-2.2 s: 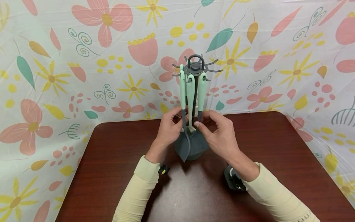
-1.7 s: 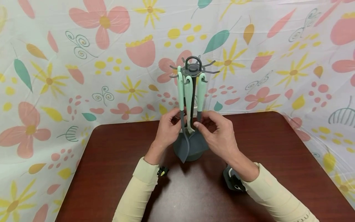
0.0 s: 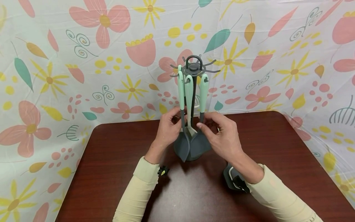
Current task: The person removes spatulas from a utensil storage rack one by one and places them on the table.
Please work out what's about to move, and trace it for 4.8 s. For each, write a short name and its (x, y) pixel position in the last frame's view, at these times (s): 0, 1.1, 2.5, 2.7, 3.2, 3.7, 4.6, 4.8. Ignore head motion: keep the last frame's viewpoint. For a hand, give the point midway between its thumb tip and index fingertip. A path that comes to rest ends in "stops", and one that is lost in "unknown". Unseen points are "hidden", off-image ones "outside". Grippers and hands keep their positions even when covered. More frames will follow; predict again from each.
dark gray spatula with mint handle: (202, 119) (203, 119) (220, 120) (222, 119) (230, 118) (234, 118) (241, 124) (242, 124)
right hand: (205, 123) (206, 125) (221, 126) (224, 124) (231, 124) (235, 123) (244, 126) (244, 127)

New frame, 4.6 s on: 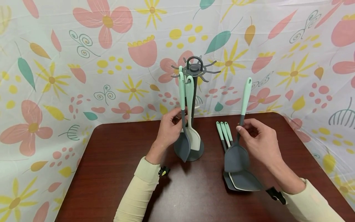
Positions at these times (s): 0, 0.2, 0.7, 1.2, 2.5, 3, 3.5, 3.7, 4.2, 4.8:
dark gray spatula with mint handle: (241, 125) (242, 125) (243, 129) (245, 133) (243, 142) (241, 145) (240, 148) (239, 148) (238, 150) (238, 152)
right hand: (244, 127) (244, 128) (246, 130) (249, 133) (246, 139) (244, 142) (243, 145) (242, 146) (242, 148) (241, 150)

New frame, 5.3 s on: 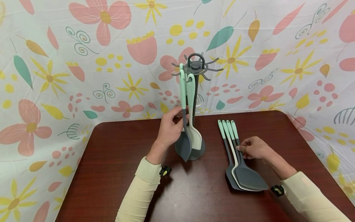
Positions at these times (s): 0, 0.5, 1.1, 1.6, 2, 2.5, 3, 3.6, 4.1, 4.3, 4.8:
right hand: (243, 149) (244, 150) (245, 150) (246, 150) (248, 147) (248, 140) (245, 131) (240, 124) (231, 117) (225, 115) (217, 112)

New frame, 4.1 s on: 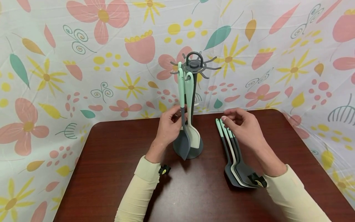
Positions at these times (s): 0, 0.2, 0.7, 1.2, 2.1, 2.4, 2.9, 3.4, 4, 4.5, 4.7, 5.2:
left hand: (195, 111) (195, 111) (195, 111) (195, 111) (194, 111) (194, 111) (193, 112) (187, 113) (180, 115) (193, 123) (193, 121) (192, 116)
right hand: (228, 116) (223, 113) (215, 110) (207, 107) (197, 100) stops

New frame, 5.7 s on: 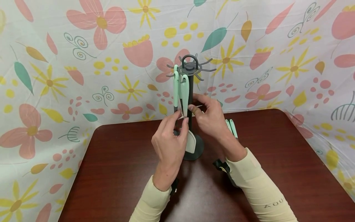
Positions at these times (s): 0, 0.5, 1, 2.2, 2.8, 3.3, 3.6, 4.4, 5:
white spatula with mint handle: (185, 115) (186, 116) (186, 117) (187, 120) (186, 123) (185, 130) (184, 132) (170, 134) (158, 135)
left hand: (190, 115) (193, 114) (194, 116) (194, 119) (195, 124) (193, 130) (193, 133) (177, 132) (165, 131)

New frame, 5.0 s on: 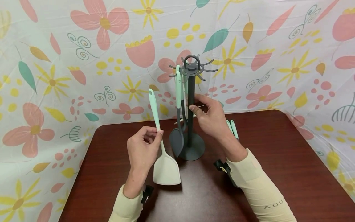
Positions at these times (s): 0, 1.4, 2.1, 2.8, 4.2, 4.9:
white spatula with mint handle: (160, 134) (156, 145) (157, 148) (158, 151) (159, 154) (159, 154)
left hand: (167, 131) (163, 140) (164, 143) (165, 145) (165, 148) (165, 149)

